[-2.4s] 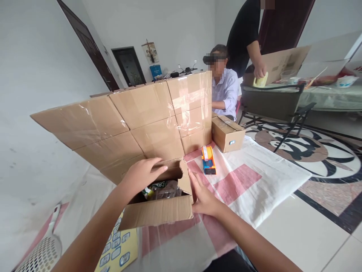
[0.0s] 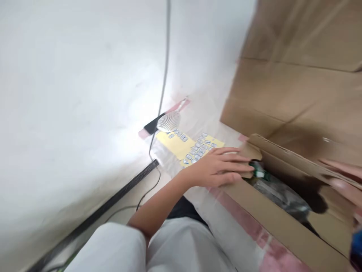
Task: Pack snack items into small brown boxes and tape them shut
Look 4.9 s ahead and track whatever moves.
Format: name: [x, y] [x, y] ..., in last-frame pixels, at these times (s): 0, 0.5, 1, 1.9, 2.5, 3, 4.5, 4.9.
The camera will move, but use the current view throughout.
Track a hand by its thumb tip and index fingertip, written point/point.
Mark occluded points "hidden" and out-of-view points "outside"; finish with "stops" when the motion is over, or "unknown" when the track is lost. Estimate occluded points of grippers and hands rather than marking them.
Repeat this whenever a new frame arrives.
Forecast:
small brown cardboard box: [291, 202] [282, 193] [282, 190] [263, 180] [259, 179] [264, 172] [247, 163] [247, 163]
orange and blue tape dispenser: [357, 246] [357, 246] [357, 246] outside outside outside outside outside
left hand: [239, 180]/[254, 169] [247, 185]/[243, 156] [241, 166]/[241, 146] [238, 163]/[243, 152] [250, 179]/[268, 176] [282, 208]/[307, 200] outside outside

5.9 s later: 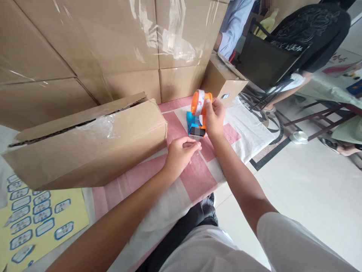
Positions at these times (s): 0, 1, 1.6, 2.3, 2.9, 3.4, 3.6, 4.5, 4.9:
orange and blue tape dispenser: [199, 113] [200, 116] [201, 116] [203, 117] [205, 113] [206, 110] [206, 109] [203, 107] [203, 107]
strip of clear tape: [196, 141] [198, 141] [199, 141] [201, 139] [200, 141] [203, 145] [203, 145] [196, 134] [181, 144]
left hand: [201, 142]/[198, 145] [202, 145]/[199, 148] [204, 147]/[200, 151] [205, 148]/[201, 153] [200, 148]/[199, 152] [198, 150]/[199, 155] [199, 151]/[199, 156] [196, 141]/[194, 148] [180, 150]/[180, 154]

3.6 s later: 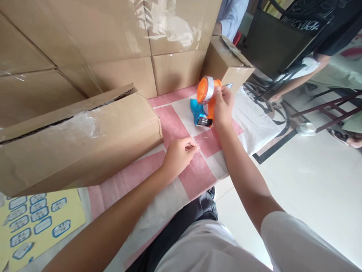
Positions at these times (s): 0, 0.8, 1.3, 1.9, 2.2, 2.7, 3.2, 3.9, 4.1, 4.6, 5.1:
small brown cardboard box: [82, 141] [82, 141] [82, 141] [82, 137] [90, 132] [89, 131] [94, 132] [99, 131] [100, 130] [101, 133] [111, 132]
strip of clear tape: [203, 141] [192, 130] [174, 142] [67, 125] [78, 126] [78, 119] [84, 120] [84, 118] [86, 118] [86, 121] [95, 123]
left hand: [198, 148]/[198, 152] [193, 138]/[191, 145] [174, 148]/[175, 153] [86, 137]/[100, 135] [93, 139]/[78, 126] [94, 131]/[82, 122] [92, 131]/[89, 123] [97, 137]/[102, 129] [92, 139]/[100, 133] [110, 146]/[105, 131] [124, 150]/[112, 132]
right hand: [218, 82]/[214, 96] [218, 100]/[199, 113] [174, 142]/[180, 142] [28, 103]/[75, 108] [56, 107]/[87, 105] [68, 100]/[90, 102] [65, 102]/[97, 102] [73, 100]/[95, 100] [72, 97]/[93, 99] [70, 104]/[84, 102] [83, 111]/[91, 96]

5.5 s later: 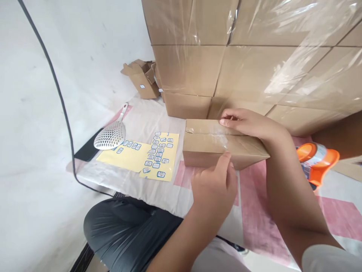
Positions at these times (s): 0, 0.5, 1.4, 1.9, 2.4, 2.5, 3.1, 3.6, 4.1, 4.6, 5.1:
small brown cardboard box: [222, 143] [223, 143] [224, 142] [224, 142] [224, 143] [225, 143] [223, 145] [223, 146] [256, 160] [220, 145] [218, 140]
small blue-edged label sticker: hidden hidden hidden hidden hidden hidden [144, 129] [157, 126] [234, 135] [276, 137] [255, 157]
left hand: [226, 165]/[227, 151] [162, 145]/[165, 146] [157, 131]/[159, 134] [153, 133]/[155, 133] [145, 134]/[147, 135] [143, 134]/[145, 135] [143, 129]/[142, 129] [160, 126]/[150, 121] [227, 138]/[220, 133] [204, 134]/[199, 120] [199, 130]/[203, 117]
right hand: [219, 123]/[225, 127] [217, 130]/[222, 129] [215, 128]/[221, 128] [217, 129]/[221, 126] [217, 129]/[221, 126] [217, 128]/[220, 126] [220, 128]/[222, 126] [222, 130]/[225, 128] [248, 141]/[240, 139] [284, 137]/[278, 140] [259, 157]/[254, 159]

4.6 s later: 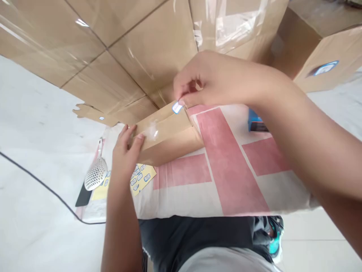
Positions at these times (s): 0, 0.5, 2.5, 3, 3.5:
small brown cardboard box: [165, 136] [164, 132] [167, 138] outside [336, 35]
small blue-edged label sticker: [178, 107] [194, 133] hidden hidden hidden
right hand: [183, 103]/[184, 108] [202, 127]/[198, 132] [206, 200]/[246, 116] unknown

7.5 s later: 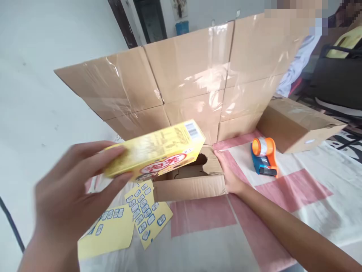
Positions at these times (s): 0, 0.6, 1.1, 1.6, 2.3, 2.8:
small brown cardboard box: [189, 178] [186, 170] [184, 170] [185, 168] [183, 170] [185, 168]
yellow snack carton: hidden [183, 150] [171, 164] [177, 163] [178, 166] [194, 159]

